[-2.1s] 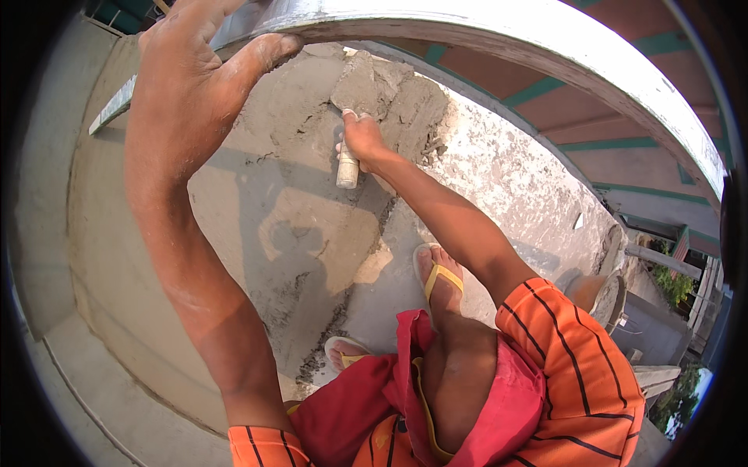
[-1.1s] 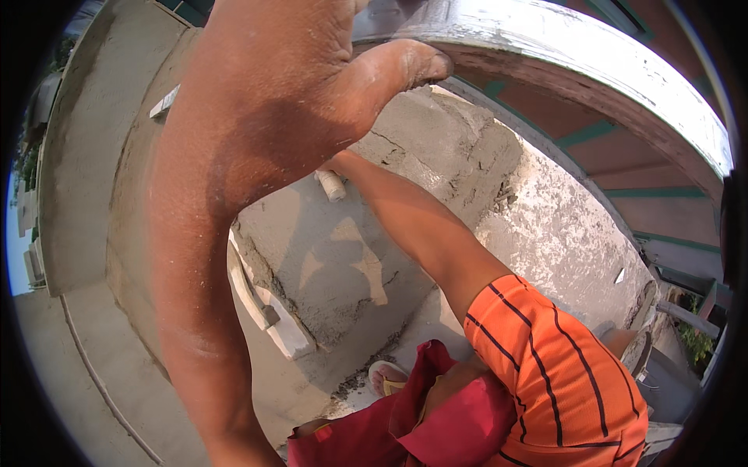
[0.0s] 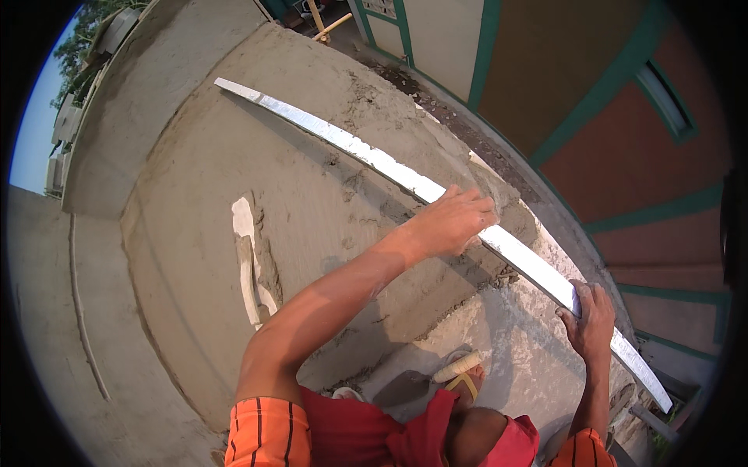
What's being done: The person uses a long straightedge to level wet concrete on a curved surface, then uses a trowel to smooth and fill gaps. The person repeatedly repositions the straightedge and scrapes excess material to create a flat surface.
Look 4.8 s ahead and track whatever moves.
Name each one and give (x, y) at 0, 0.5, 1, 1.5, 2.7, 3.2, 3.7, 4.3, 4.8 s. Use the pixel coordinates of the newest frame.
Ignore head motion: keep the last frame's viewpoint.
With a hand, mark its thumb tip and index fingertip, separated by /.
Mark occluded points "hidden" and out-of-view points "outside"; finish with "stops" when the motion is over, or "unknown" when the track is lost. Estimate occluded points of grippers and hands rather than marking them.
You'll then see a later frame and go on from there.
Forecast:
long aluminum straightedge: (450, 208) (483, 173) (487, 176) (462, 155) (421, 118) (474, 174) (470, 195) (448, 194) (433, 202)
left hand: (476, 237)/(489, 221) (494, 196)/(508, 185) (496, 193)/(504, 176) (440, 132)/(422, 105) (330, 234)/(329, 212) (428, 146)/(426, 116) (417, 160)/(415, 134) (391, 149)/(392, 127) (378, 157)/(378, 132)
right hand: (558, 312)/(577, 280) (556, 266)/(564, 244) (550, 260)/(560, 240) (522, 234)/(529, 205) (438, 147)/(436, 121) (530, 254)/(534, 224) (527, 274)/(528, 244) (503, 269)/(505, 238) (489, 278)/(491, 246)

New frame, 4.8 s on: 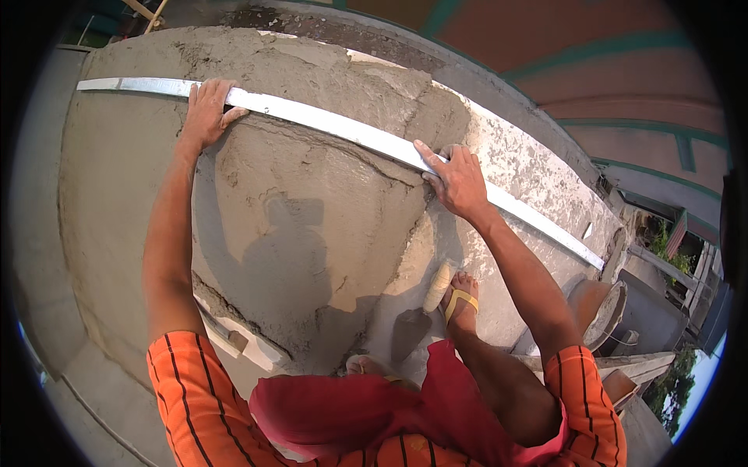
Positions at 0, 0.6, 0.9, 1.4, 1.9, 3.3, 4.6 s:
long aluminum straightedge: (333, 124) (321, 173) (328, 164) (322, 183) (315, 216) (229, 451) (223, 88)
long white plastering float: (222, 327) (222, 327) (222, 327) (222, 327) (222, 327) (222, 327) (213, 310)
left hand: (248, 107)/(236, 80) (255, 151)/(240, 124) (231, 150)/(219, 126) (230, 174)/(213, 149) (241, 206)/(220, 182) (225, 220)/(194, 187) (240, 337)/(207, 331)
right hand: (436, 178)/(423, 144) (445, 207)/(432, 179) (423, 196)/(407, 165) (416, 209)/(399, 182) (430, 225)/(408, 198) (508, 227)/(518, 205) (339, 31)/outside

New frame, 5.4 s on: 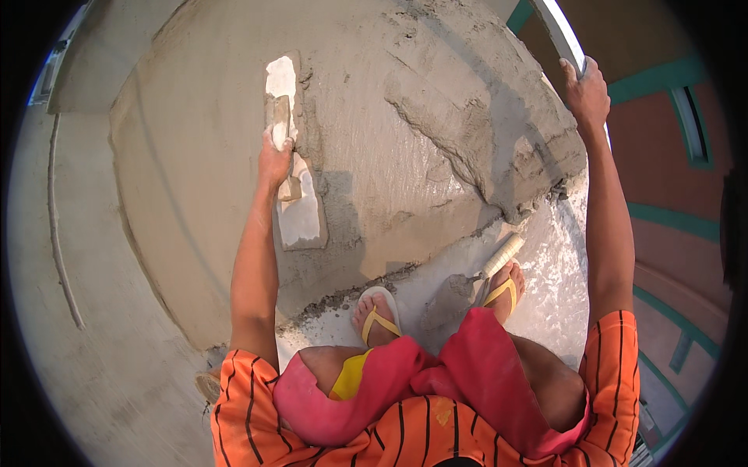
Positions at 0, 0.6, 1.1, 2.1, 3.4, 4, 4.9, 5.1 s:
long aluminum straightedge: (566, 41) (570, 49) (590, 77) stops
steel trowel with pale handle: (473, 280) (473, 280) (473, 281) (380, 114) (451, 232) (349, 248) (337, 231) (335, 291)
long white plastering float: (289, 152) (303, 208) (293, 236) (214, 179) (225, 291) (227, 288) (235, 288) (241, 288)
left hand: (290, 138)/(271, 124) (304, 215)/(280, 193) (301, 274)/(277, 245) (243, 213)/(210, 196) (235, 307)/(216, 302) (240, 307)/(220, 298) (245, 306)/(227, 296) (248, 304)/(231, 293)
right hand: (565, 62)/(587, 61) (569, 78)/(587, 59) (492, 280)/(486, 265) (419, 130)/(420, 114) (477, 257)/(489, 253) (361, 276)/(377, 282) (356, 245)/(373, 246) (361, 298)/(374, 287)

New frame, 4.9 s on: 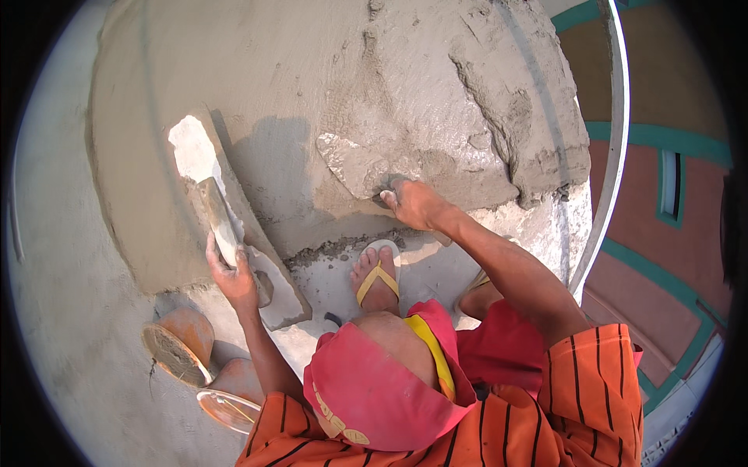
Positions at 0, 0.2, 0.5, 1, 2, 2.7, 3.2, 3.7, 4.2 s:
steel trowel with pale handle: (368, 175) (351, 240) (442, 213) (483, 181) (541, 181) (525, 184) (529, 184) (538, 191) (530, 189)
long white plastering float: (230, 222) (236, 224) (244, 223) (293, 171) (303, 170) (336, 117) (368, 129) (361, 93) (397, 129)
left hand: (238, 247)/(214, 232) (239, 245)/(217, 229) (250, 237)/(229, 218) (294, 177)/(268, 158) (307, 176)/(282, 160) (338, 111)/(315, 86) (373, 112)/(342, 93) (365, 71)/(335, 54) (401, 128)/(377, 94)
right hand: (388, 194)/(399, 199) (381, 251)/(391, 241) (477, 236)/(483, 225) (518, 215)/(524, 206) (567, 220)/(566, 219) (555, 218)/(556, 216) (558, 220)/(555, 216) (561, 225)/(562, 223) (556, 224)/(555, 218)

